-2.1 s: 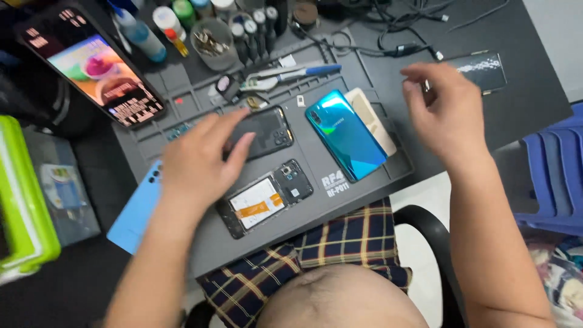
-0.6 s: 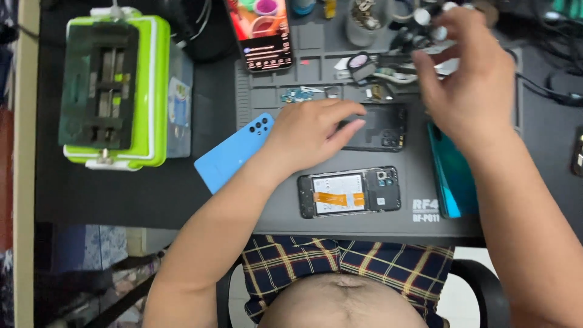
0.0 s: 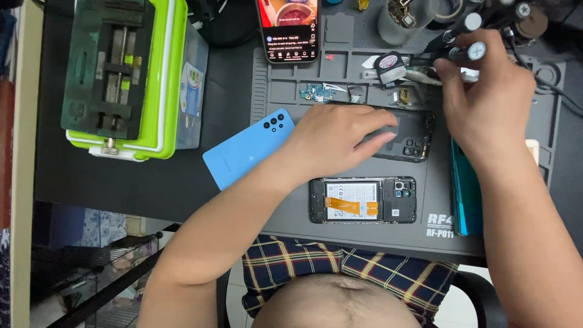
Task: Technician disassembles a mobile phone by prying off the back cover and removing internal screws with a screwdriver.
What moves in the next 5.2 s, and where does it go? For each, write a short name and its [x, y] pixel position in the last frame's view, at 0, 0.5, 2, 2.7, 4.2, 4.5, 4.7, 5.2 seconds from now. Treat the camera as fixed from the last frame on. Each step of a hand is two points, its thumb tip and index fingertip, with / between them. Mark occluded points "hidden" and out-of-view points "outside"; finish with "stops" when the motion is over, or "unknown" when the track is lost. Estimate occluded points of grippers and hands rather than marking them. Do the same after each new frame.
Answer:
dark precision screwdriver: [463, 53] [456, 60] [468, 244] [461, 242] [469, 242] [469, 242] [449, 247] [443, 244]
left hand: [389, 134]/[392, 125] [387, 135]/[387, 126] [388, 106]/[352, 54] [414, 142]/[392, 77] [413, 129]/[402, 78] [401, 131]/[407, 104] [394, 180]/[399, 147] [374, 226]/[379, 200]
right hand: [444, 62]/[461, 46] [445, 65]/[462, 50] [453, 242]/[471, 237] [441, 238]/[463, 233] [461, 243]/[476, 237] [456, 241]/[472, 236] [434, 246]/[451, 237] [428, 242]/[440, 236]

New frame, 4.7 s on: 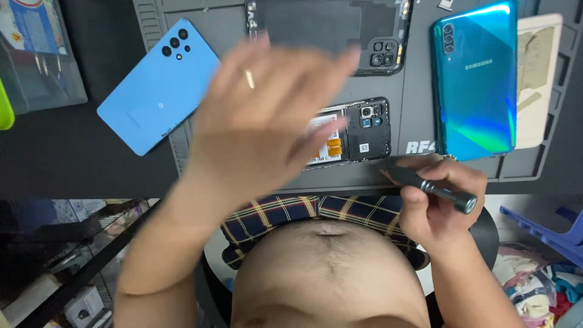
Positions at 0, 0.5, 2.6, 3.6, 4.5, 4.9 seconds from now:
dark precision screwdriver: [428, 187] [420, 185] [466, 168] [438, 199] [450, 199] [520, 74]
black phone back cover: [326, 35] [326, 35] [326, 35] [332, 34] [275, 30] [268, 35]
left hand: [345, 113]/[349, 60] [338, 171]/[340, 140] [259, 164]/[244, 153] [296, 67]/outside [232, 38]/[231, 2] [236, 70]/[220, 21]
right hand: [409, 189]/[431, 173] [401, 186]/[417, 175] [476, 191]/[489, 190] [420, 198]/[447, 199] [435, 195]/[460, 189] [488, 80]/[522, 58]

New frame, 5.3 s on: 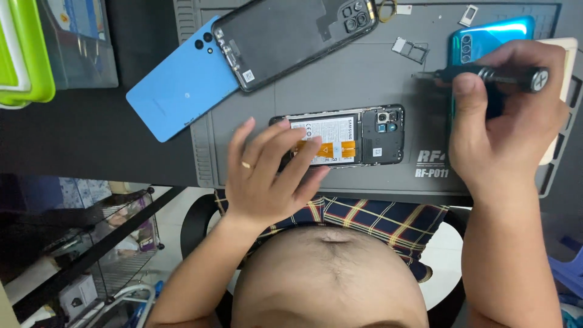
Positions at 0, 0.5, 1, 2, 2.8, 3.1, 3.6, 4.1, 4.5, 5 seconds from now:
dark precision screwdriver: [487, 75] [484, 107] [415, 177] [409, 183] [495, 161] [461, 182] [493, 182] [416, 211] [422, 204] [339, 176]
left hand: [325, 164]/[317, 140] [328, 161]/[325, 153] [354, 169]/[342, 161] [341, 165]/[340, 173] [365, 174]/[351, 149] [358, 166]/[350, 148] [354, 165]/[349, 151] [342, 225]/[324, 209] [278, 222]/[274, 199] [246, 189]/[244, 157]
right hand: [466, 74]/[495, 62] [464, 113]/[488, 95] [406, 186]/[421, 161] [398, 190]/[415, 168] [492, 167]/[500, 153] [438, 183]/[469, 167] [468, 178]/[501, 169] [403, 219]/[423, 200] [406, 204]/[432, 197] [319, 181]/[343, 158]

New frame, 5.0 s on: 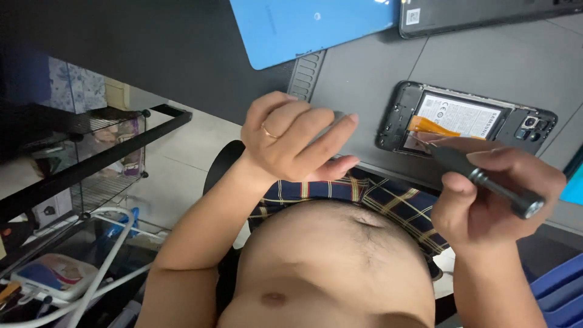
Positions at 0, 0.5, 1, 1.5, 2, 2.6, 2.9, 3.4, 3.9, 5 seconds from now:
dark precision screwdriver: [480, 178] [453, 163] [448, 144] hidden hidden hidden hidden [510, 177] [573, 216] hidden
left hand: [353, 160]/[353, 119] [346, 156]/[348, 121] [356, 132]/[359, 119] [369, 133]/[395, 115] [369, 134]/[392, 116] [368, 133]/[390, 117] [373, 134]/[395, 114] [380, 140]/[402, 127] [424, 181]/[450, 156] [459, 178]/[483, 162]
right hand: [450, 175]/[490, 158] [428, 164]/[468, 144] [467, 140]/[416, 138] [393, 130]/[461, 142] [417, 126]/[468, 150] [392, 118]/[467, 158] [386, 137]/[463, 150] [479, 195]/[493, 156] [550, 210]/[549, 191] [494, 208]/[512, 190]

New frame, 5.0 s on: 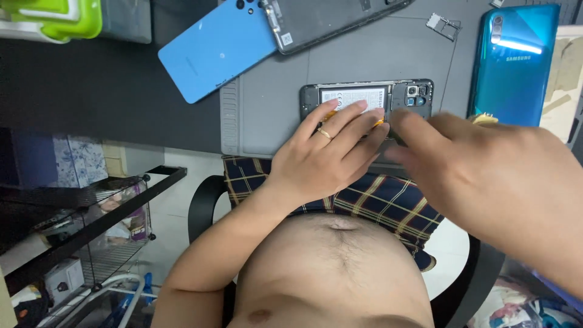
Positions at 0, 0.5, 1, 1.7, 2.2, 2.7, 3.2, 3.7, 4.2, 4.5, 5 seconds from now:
dark precision screwdriver: hidden [411, 143] [427, 151] [425, 149] [424, 148] [411, 155] [435, 149] [450, 151] [424, 146] [424, 147] [435, 154]
left hand: [377, 145]/[387, 126] [380, 146]/[382, 129] [398, 136]/[391, 138] [386, 138]/[377, 131] [387, 136]/[378, 134] [385, 136]/[381, 134] [369, 74]/[376, 54] [373, 102]/[379, 84] [392, 138]/[399, 137] [396, 141]/[399, 136] [400, 138]/[407, 137]
right hand: [412, 162]/[414, 141] [423, 152]/[412, 133] [427, 168]/[435, 155] [422, 162]/[429, 148] [422, 160]/[429, 147] [415, 172]/[426, 155] [433, 159]/[446, 154] [440, 165]/[425, 147] [435, 161]/[423, 137] [428, 165]/[430, 140] [439, 171]/[442, 155]

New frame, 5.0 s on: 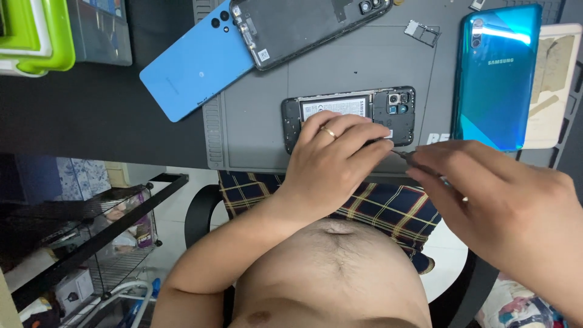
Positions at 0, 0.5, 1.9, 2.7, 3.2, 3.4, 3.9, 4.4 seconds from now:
dark precision screwdriver: [415, 160] [441, 151] [433, 152] [445, 153] [439, 151] [423, 151] [420, 149] [435, 143]
left hand: [381, 144]/[387, 143] [348, 77]/[344, 79] [388, 158]/[391, 142] [403, 149]/[403, 135] stops
right hand: [419, 177]/[422, 161] [432, 164]/[450, 153] [433, 169]/[431, 139] [439, 167]/[447, 151] [432, 160]/[444, 146] [435, 160]/[425, 134] [434, 163]/[435, 152] [436, 152]/[440, 136]

